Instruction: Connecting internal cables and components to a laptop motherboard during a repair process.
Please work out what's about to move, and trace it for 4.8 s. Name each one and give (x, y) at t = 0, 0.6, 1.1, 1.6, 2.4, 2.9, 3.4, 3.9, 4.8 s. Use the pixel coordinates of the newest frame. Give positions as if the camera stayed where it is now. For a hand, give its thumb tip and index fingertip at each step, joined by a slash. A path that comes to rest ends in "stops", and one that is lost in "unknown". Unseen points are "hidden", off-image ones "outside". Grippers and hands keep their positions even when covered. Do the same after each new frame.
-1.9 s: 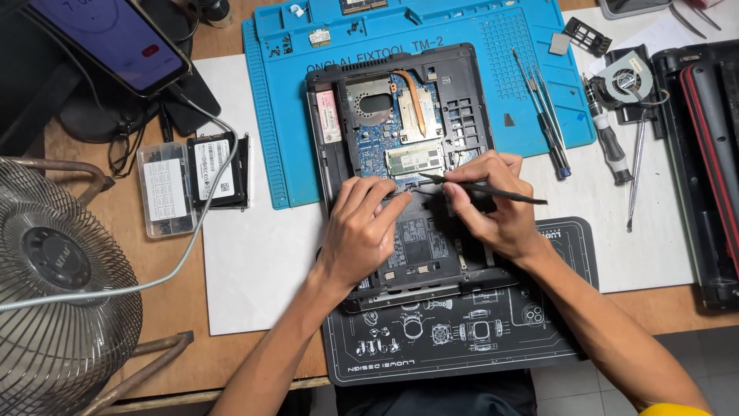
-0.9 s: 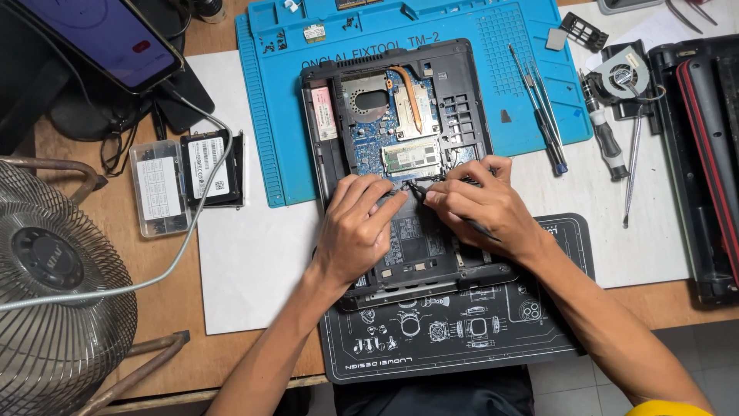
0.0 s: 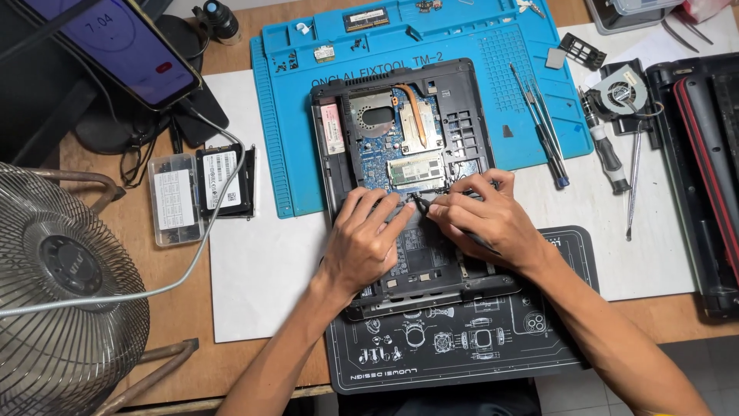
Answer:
black tweezers: (458, 228) (458, 228) (458, 225) (459, 226) (459, 224) (448, 224) (440, 218) (442, 213) (447, 217)
right hand: (439, 210)/(432, 213) (440, 209)/(431, 212) (438, 208)/(433, 213) (438, 209)/(436, 213) (434, 203)/(428, 204) (426, 203)/(434, 210) (423, 197)/(431, 208) (426, 194)/(438, 207) (432, 198)/(446, 215)

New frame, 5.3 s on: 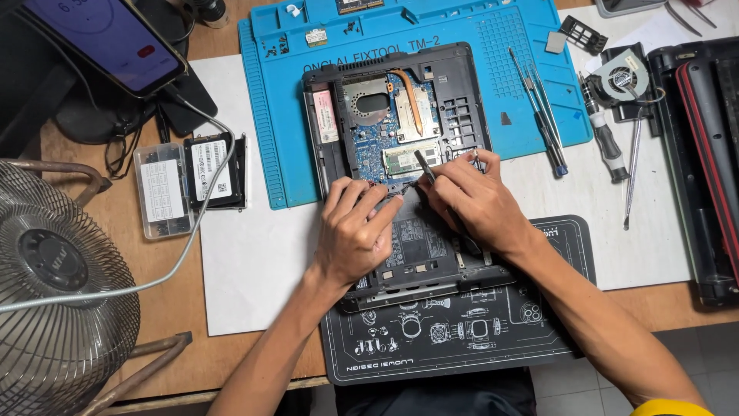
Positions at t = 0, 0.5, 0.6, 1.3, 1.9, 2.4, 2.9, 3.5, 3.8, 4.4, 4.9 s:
black tweezers: (447, 202) (444, 202) (445, 204) (448, 207) (447, 204) (452, 195) (436, 207) (465, 201) (540, 167) (504, 167) (527, 170)
thin black internal cable: hidden hidden hidden hidden hidden hidden hidden (430, 183) (460, 181) stops
left hand: (378, 207)/(400, 203) (378, 212)/(404, 202) (378, 211)/(403, 202) (373, 207)/(407, 195) (377, 205)/(406, 199) (376, 208)/(407, 196) (380, 208)/(411, 187) (382, 210)/(413, 193) stops
right hand: (430, 182)/(446, 204) (427, 182)/(442, 201) (432, 184)/(446, 202) (433, 191)/(445, 204) (432, 189)/(443, 202) (437, 187)/(447, 197) (421, 192)/(425, 193) (440, 184)/(452, 200) (523, 151)/(526, 152) (469, 163)/(465, 156) (485, 177)/(490, 162)

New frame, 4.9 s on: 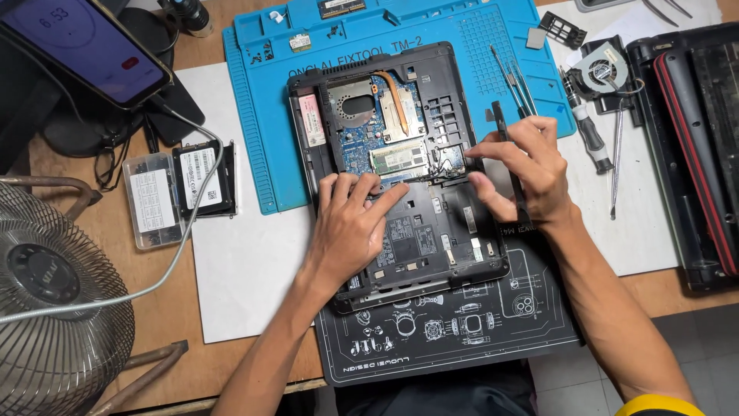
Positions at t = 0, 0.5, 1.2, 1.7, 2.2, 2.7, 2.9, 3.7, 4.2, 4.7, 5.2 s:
black tweezers: (510, 164) (493, 173) (455, 212) (461, 203) (471, 176) (470, 182) (466, 183) (466, 184) (461, 182) stops
thin black internal cable: (446, 177) (443, 178) (434, 187) (433, 180) (431, 173) (429, 181) (428, 179) stops
left hand: (371, 208)/(405, 191) (371, 207)/(404, 192) (391, 225)/(427, 194) (392, 230)/(425, 209) (388, 233)/(423, 210) (387, 234)/(424, 211) (386, 234)/(426, 209) (392, 234)/(427, 208) stops
right hand: (469, 173)/(474, 158) (456, 173)/(462, 169) (430, 212)/(440, 217) (424, 221)/(433, 210) (441, 167)/(437, 161) (437, 182)/(444, 179) (440, 177)/(444, 179) (441, 178)/(443, 181) (450, 172)/(441, 178) (437, 174)/(435, 172) (439, 170)/(439, 175)

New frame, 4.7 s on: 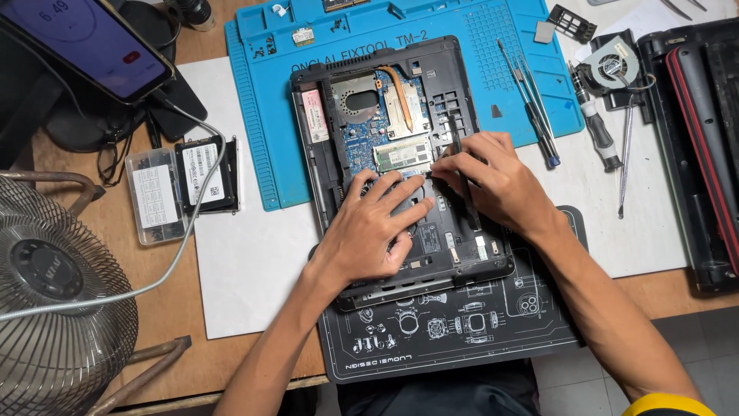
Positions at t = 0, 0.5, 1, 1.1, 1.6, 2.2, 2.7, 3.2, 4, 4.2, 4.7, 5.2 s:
black tweezers: (464, 176) (464, 175) (464, 169) (467, 169) (468, 171) (467, 173) (461, 177) (459, 173) (494, 163) (520, 149) (521, 116) (541, 88)
thin black internal cable: (431, 172) (431, 172) (432, 173) (435, 173) (438, 174) (438, 174) (437, 176) (436, 173) (452, 172) stops
left hand: (397, 232)/(433, 206) (397, 233)/(434, 207) (403, 230)/(434, 203) (405, 228)/(437, 199) (399, 217)/(425, 188) (395, 211)/(422, 182) (398, 208)/(426, 178) (400, 210)/(429, 178) (399, 209)/(427, 180) (399, 208)/(427, 181) (392, 206)/(415, 191) (392, 205)/(416, 191)
right hand: (443, 171)/(442, 169) (445, 167)/(445, 172) (440, 168)/(443, 165) (440, 167)/(443, 161) (443, 166)/(443, 162) (445, 173)/(445, 168) (439, 187)/(446, 177) (440, 173)/(441, 170) (482, 177)/(462, 145) (516, 132)/(499, 113) (466, 155)/(496, 95) (505, 115)/(515, 76)

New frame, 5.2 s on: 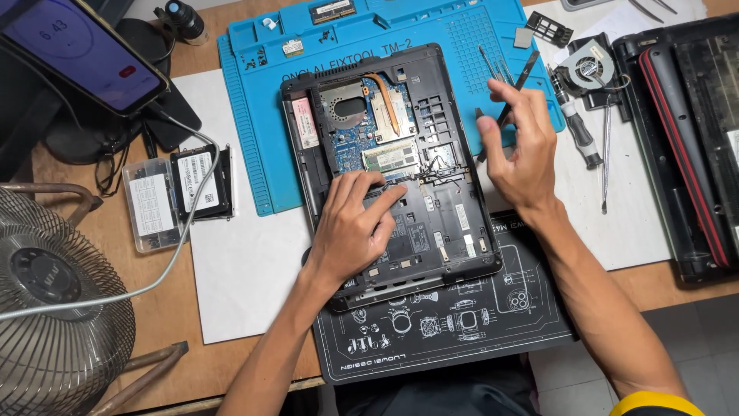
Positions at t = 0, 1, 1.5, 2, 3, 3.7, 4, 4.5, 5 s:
black tweezers: (516, 90) (477, 114) stops
left hand: (380, 206)/(402, 192) (379, 206)/(401, 192) (381, 206)/(403, 190) (403, 193)/(424, 176) (399, 196)/(423, 176) (404, 194)/(428, 163) stops
right hand: (484, 116)/(491, 80) (431, 182)/(442, 179) (439, 174)/(438, 172) (439, 174)/(439, 171) (434, 158)/(432, 156) (436, 157)/(437, 155) (445, 161)/(441, 160) (450, 160)/(444, 163) (452, 159)/(443, 163)

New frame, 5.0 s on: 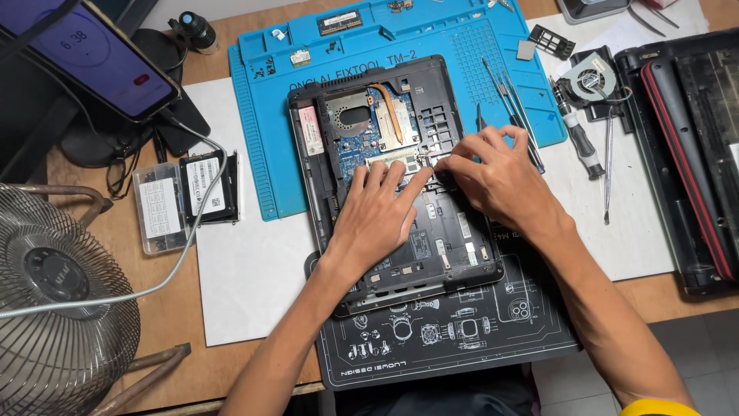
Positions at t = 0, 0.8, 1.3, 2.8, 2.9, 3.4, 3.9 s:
right hand: (456, 167)/(447, 171) (457, 161)/(446, 170) (459, 157)/(449, 166) (437, 173)/(439, 173) (435, 173)/(437, 172) (437, 173)/(441, 172) (430, 171)/(437, 171)

